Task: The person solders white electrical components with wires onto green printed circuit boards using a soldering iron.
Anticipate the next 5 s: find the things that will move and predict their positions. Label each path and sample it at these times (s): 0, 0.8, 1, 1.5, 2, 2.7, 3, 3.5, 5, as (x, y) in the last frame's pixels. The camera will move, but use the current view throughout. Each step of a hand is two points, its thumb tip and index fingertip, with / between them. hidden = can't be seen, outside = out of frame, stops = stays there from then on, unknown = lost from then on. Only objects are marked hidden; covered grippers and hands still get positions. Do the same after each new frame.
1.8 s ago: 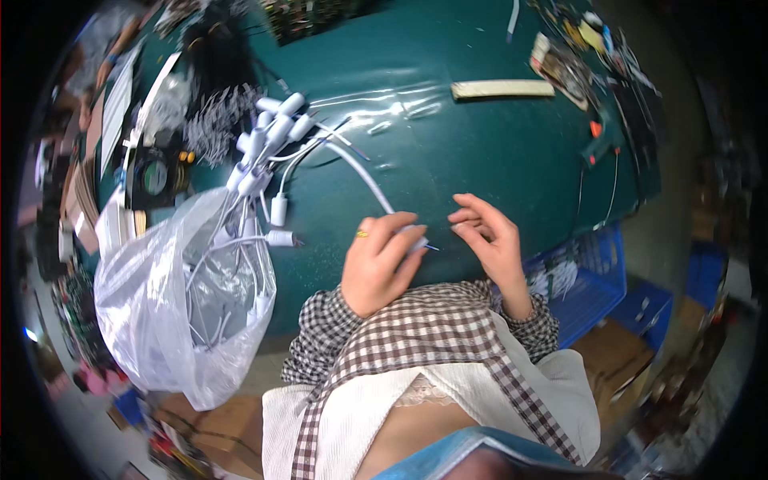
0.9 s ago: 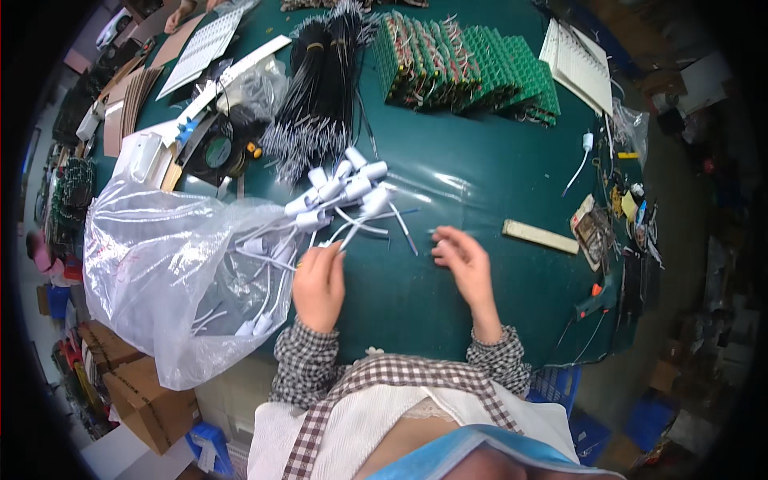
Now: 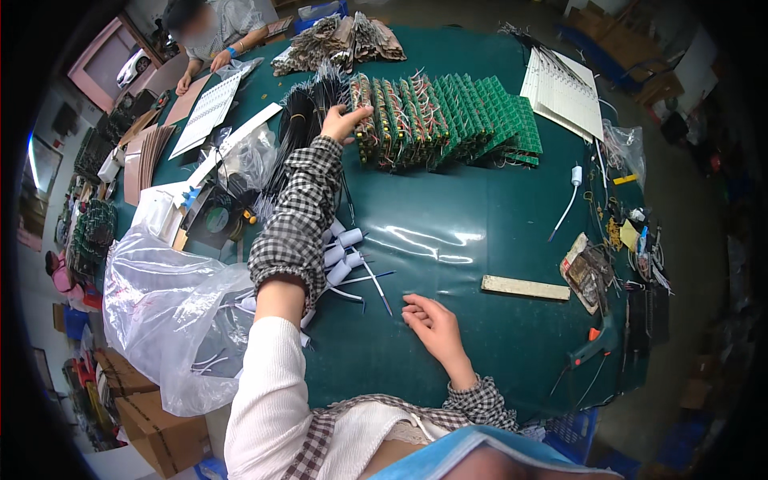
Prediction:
green circuit board panel: (362, 118) (329, 109) (342, 125) (443, 301) (447, 321) (436, 331) (428, 349) (422, 360) (439, 343)
green circuit board panel: (374, 120) (345, 111) (360, 129) (461, 310) (457, 288) (453, 260) (459, 248) (446, 237) (440, 232)
left hand: (372, 108)/(343, 108) (341, 112)/(337, 106) (347, 136)/(343, 118) (442, 355)/(434, 301) (423, 325)/(414, 302) (410, 350)/(405, 324) (403, 361)/(400, 338) (394, 369)/(392, 347) (323, 465)/(331, 467)
right hand: (406, 315)/(407, 297) (406, 308)/(406, 292) (406, 302)/(407, 284) (462, 297)/(476, 268) (481, 305)/(483, 280) (486, 283)/(476, 267) (485, 229)/(488, 215) (468, 282)/(476, 253) (515, 323)/(523, 303)

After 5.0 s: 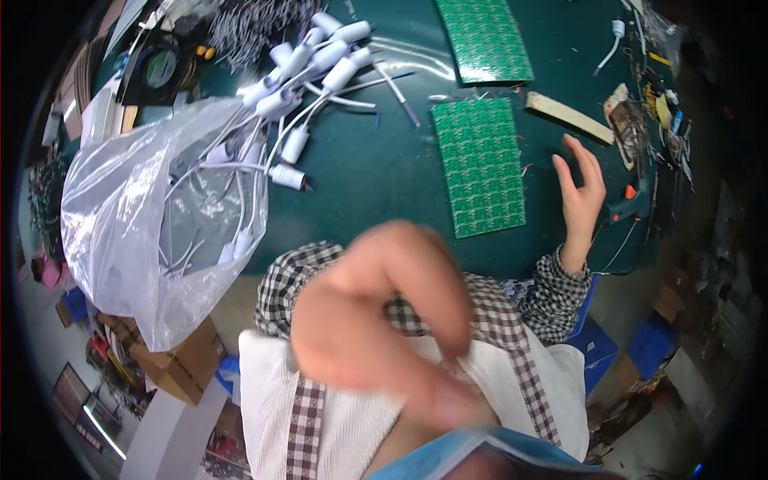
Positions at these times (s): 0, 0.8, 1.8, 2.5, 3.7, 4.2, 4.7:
white cylindrical socket with wire: hidden hidden (303, 74) (386, 140) (401, 140) stops
green soldering gun: (629, 206) (629, 206) (629, 206) (630, 208) (559, 208) (526, 232) (513, 236)
left hand: (399, 394)/(423, 400) (144, 268)/(147, 238) (315, 83)/(302, 62) (406, 136)/(402, 121) (415, 136)/(412, 132) stops
right hand: (554, 156)/(564, 136) (526, 165)/(530, 140) (593, 193)/(602, 184) (617, 195)/(620, 211) (528, 221)/(540, 192) (487, 247)/(506, 216) (471, 255)/(495, 222)

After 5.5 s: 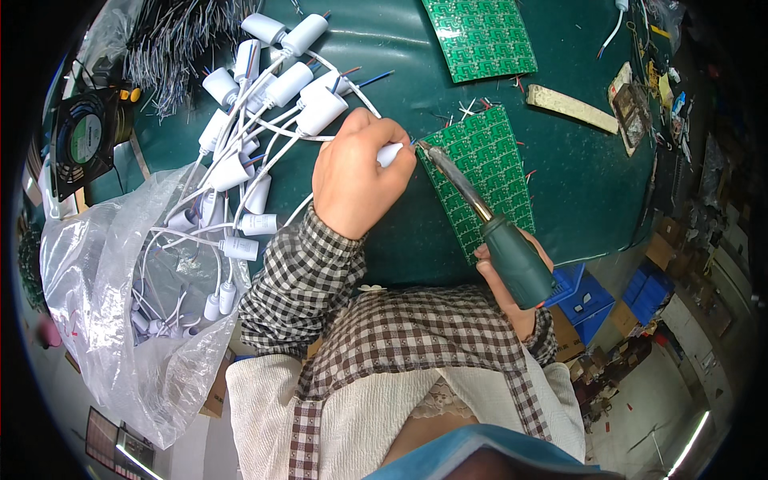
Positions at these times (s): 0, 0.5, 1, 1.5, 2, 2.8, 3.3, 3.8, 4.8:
white cylindrical socket with wire: (388, 155) (387, 154) (386, 155) (386, 156) (383, 159) (388, 172) (384, 161) (377, 160) (374, 151)
green soldering gun: (509, 248) (512, 252) (514, 252) (517, 248) (519, 246) (520, 246) (523, 245) (524, 244) (517, 248)
left hand: (405, 150)/(400, 145) (405, 150)/(399, 143) (404, 150)/(400, 144) (404, 152)/(399, 145) (404, 156)/(392, 135) (392, 180)/(384, 144) (397, 170)/(388, 145) (400, 160)/(398, 154) (400, 159)/(400, 151)
right hand: (465, 265)/(488, 228) (466, 267)/(492, 230) (467, 267)/(493, 229) (469, 265)/(495, 227) (470, 262)/(496, 224) (470, 259)/(496, 222) (474, 256)/(505, 214) (475, 256)/(506, 213) (470, 261)/(495, 222)

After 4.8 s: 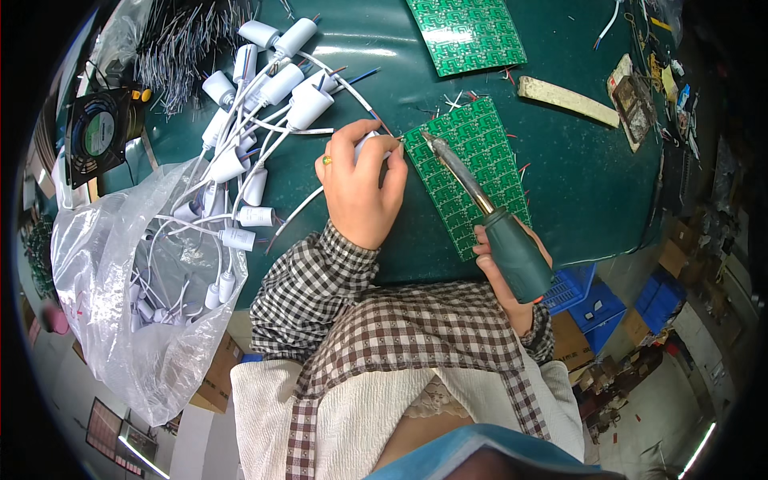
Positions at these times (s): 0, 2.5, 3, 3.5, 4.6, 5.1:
white cylindrical socket with wire: (308, 106) (308, 106) (308, 106) (308, 106) hidden (423, 220)
green soldering gun: (510, 242) (508, 240) (508, 241) (513, 239) (536, 232) (530, 207)
left hand: (395, 155)/(393, 146) (397, 151)/(394, 143) (397, 149)/(395, 142) (398, 148)/(395, 141) (362, 153)/(351, 117) (444, 223)/(442, 207)
right hand: (465, 258)/(492, 218) (461, 259)/(482, 224) (463, 259)/(485, 224) (468, 255)/(496, 215) (499, 242)/(514, 221) (469, 223)/(503, 171)

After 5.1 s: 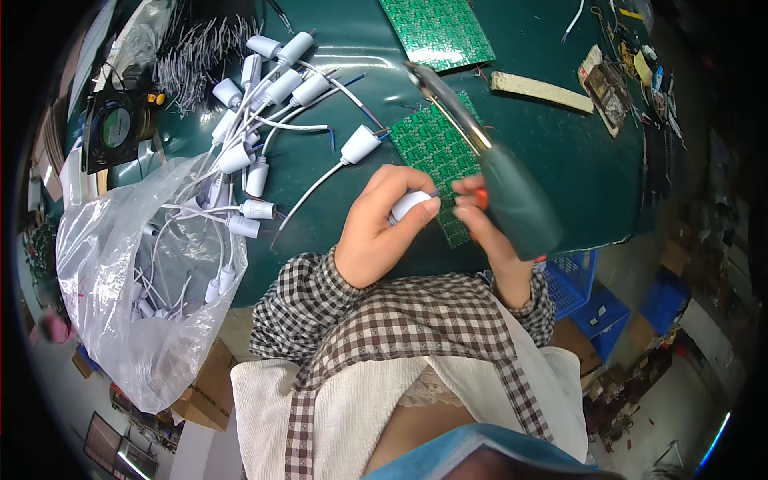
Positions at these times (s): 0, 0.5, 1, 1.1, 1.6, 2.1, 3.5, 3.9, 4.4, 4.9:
white cylindrical socket with wire: (410, 206) (410, 210) (407, 208) (407, 208) (364, 164) (368, 164) stops
green soldering gun: (510, 186) (497, 173) (491, 181) (489, 182) (527, 190) (532, 227) (492, 238) (489, 237) (496, 240) (495, 239)
left hand: (430, 208)/(428, 194) (429, 207)/(426, 197) (424, 202)/(419, 195) (422, 203)/(417, 195) (383, 162)/(374, 153) (382, 158)/(378, 148) stops
right hand: (454, 206)/(481, 156) (441, 196)/(460, 157) (437, 201)/(455, 159) (435, 203)/(455, 157) (465, 203)/(486, 178) (482, 239)/(504, 201) (454, 257)/(478, 214) (452, 255)/(474, 212) (457, 259)/(482, 214) (456, 258)/(482, 212)

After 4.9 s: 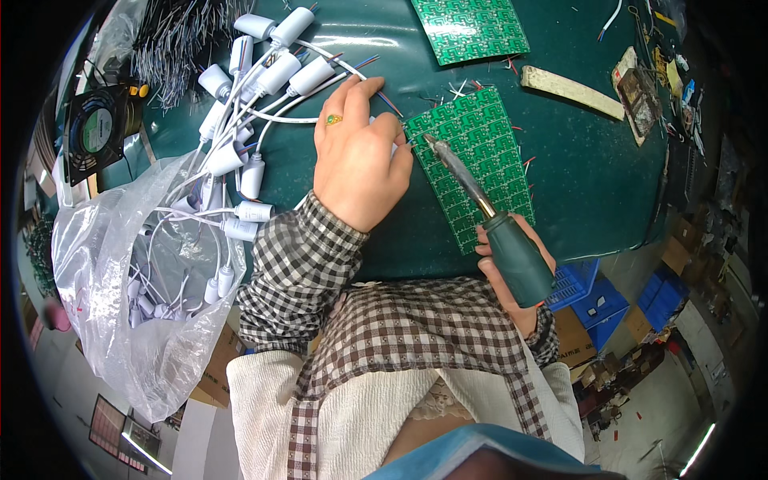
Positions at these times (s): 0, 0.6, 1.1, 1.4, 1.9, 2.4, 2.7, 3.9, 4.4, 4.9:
white cylindrical socket with wire: (371, 133) (371, 133) (371, 133) (371, 133) (367, 118) stops
left hand: (396, 145)/(390, 138) (398, 150)/(392, 141) (398, 188)/(397, 150) (385, 181)/(402, 150) (400, 161)/(403, 143) (400, 155)/(399, 145) stops
right hand: (468, 263)/(499, 215) (470, 261)/(500, 214) (479, 253)/(512, 205) (482, 254)/(514, 207) (481, 253)/(513, 206) (482, 253)/(513, 206) (481, 252)/(512, 207) (466, 260)/(493, 216) (465, 260)/(490, 217) (468, 260)/(496, 216)

